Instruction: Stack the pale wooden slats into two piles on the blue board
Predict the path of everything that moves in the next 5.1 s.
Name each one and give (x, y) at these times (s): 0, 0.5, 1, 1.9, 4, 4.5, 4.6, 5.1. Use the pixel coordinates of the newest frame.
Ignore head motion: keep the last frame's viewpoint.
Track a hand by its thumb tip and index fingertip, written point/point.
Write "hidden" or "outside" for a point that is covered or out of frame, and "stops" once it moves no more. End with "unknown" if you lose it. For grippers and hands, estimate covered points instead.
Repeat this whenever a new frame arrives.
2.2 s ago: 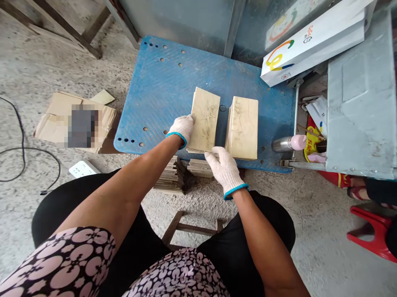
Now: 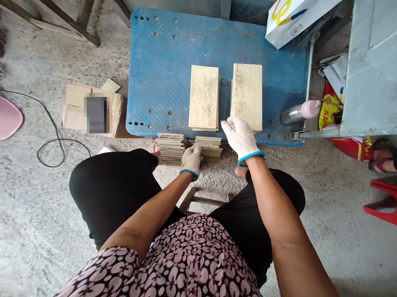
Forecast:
pale wooden slat: (209, 151) hidden hidden (205, 161) (197, 97) stops
right hand: (223, 122)/(225, 127) (221, 123)/(224, 128) (223, 124)/(227, 128) (225, 129)/(224, 136) unknown

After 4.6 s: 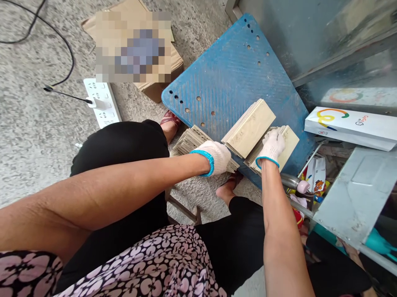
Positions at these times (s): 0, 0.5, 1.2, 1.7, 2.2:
pale wooden slat: hidden (226, 165) (224, 165) (219, 169) (218, 170)

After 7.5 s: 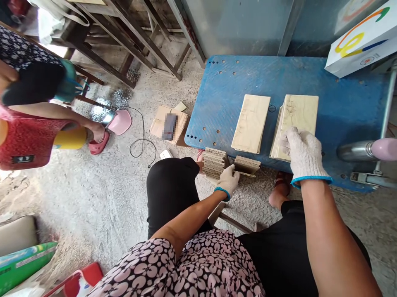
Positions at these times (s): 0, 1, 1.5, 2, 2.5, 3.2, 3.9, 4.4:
pale wooden slat: (244, 172) (243, 177) (238, 151) (251, 126) (251, 120) (250, 118) stops
left hand: (236, 172)/(234, 166) (238, 178)/(238, 179) (223, 139)/(224, 142) (236, 116)/(242, 121) (244, 127)/(244, 126) (242, 121)/(240, 122) (242, 120)/(238, 113) (248, 137)/(240, 130)
right hand: (289, 126)/(284, 138) (281, 135)/(278, 146) (254, 149)/(252, 159) (269, 120)/(263, 134) (265, 120)/(261, 125) (265, 122)/(265, 127) (261, 125)/(259, 131) (261, 125)/(260, 131)

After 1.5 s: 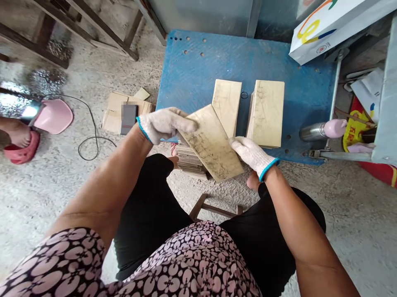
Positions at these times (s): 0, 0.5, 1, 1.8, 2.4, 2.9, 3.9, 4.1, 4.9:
pale wooden slat: (212, 143) (223, 115) (224, 109) stops
left hand: (195, 131)/(196, 133) (207, 105)/(214, 110) (217, 117)/(218, 115) (214, 110)/(213, 112) (215, 109)/(209, 101) (222, 126)/(214, 120) (207, 153)/(208, 153) (209, 152)/(210, 151) (204, 156)/(206, 156)
right hand: (229, 138)/(227, 150) (241, 108)/(236, 123) (238, 108)/(235, 114) (238, 111)/(238, 116) (234, 114)/(233, 120) (234, 114)/(234, 120) (242, 161)/(241, 160) (238, 160)/(239, 163) (231, 166)/(236, 167)

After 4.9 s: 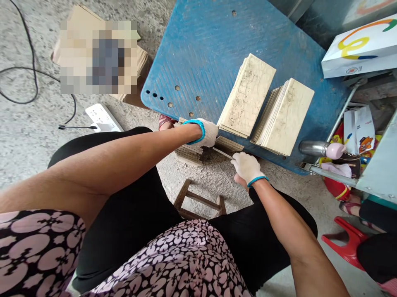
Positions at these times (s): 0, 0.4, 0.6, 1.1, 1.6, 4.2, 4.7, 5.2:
pale wooden slat: (223, 153) (228, 156) (236, 151) (254, 125) (249, 99) (251, 94) stops
pale wooden slat: hidden hidden hidden hidden hidden (221, 153) (232, 157) (260, 122)
left hand: (209, 145)/(209, 144) (216, 150)/(224, 142) (220, 149)/(228, 144) (245, 116)/(245, 118) (244, 91)/(243, 95) (211, 136)/(209, 134) unknown
right hand: (232, 161)/(234, 163) (244, 159)/(244, 162) (263, 150)/(262, 153) (294, 110)/(284, 117) (258, 109)/(251, 112) (230, 160)/(228, 159) (252, 154)/(247, 154) unknown

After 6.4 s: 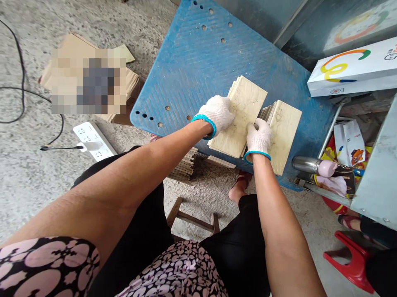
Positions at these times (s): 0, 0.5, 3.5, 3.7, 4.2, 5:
pale wooden slat: hidden hidden (228, 184) (231, 186) (247, 162) (244, 118)
left hand: (231, 115)/(227, 111) (231, 118)/(228, 109) (196, 168)/(196, 167) (199, 186)/(210, 180) (243, 156)/(238, 159) (238, 115)/(234, 115)
right hand: (250, 126)/(251, 130) (250, 126)/(250, 129) (237, 184)/(235, 185) (252, 188)/(247, 187) (289, 149)/(285, 155) (256, 128)/(254, 132)

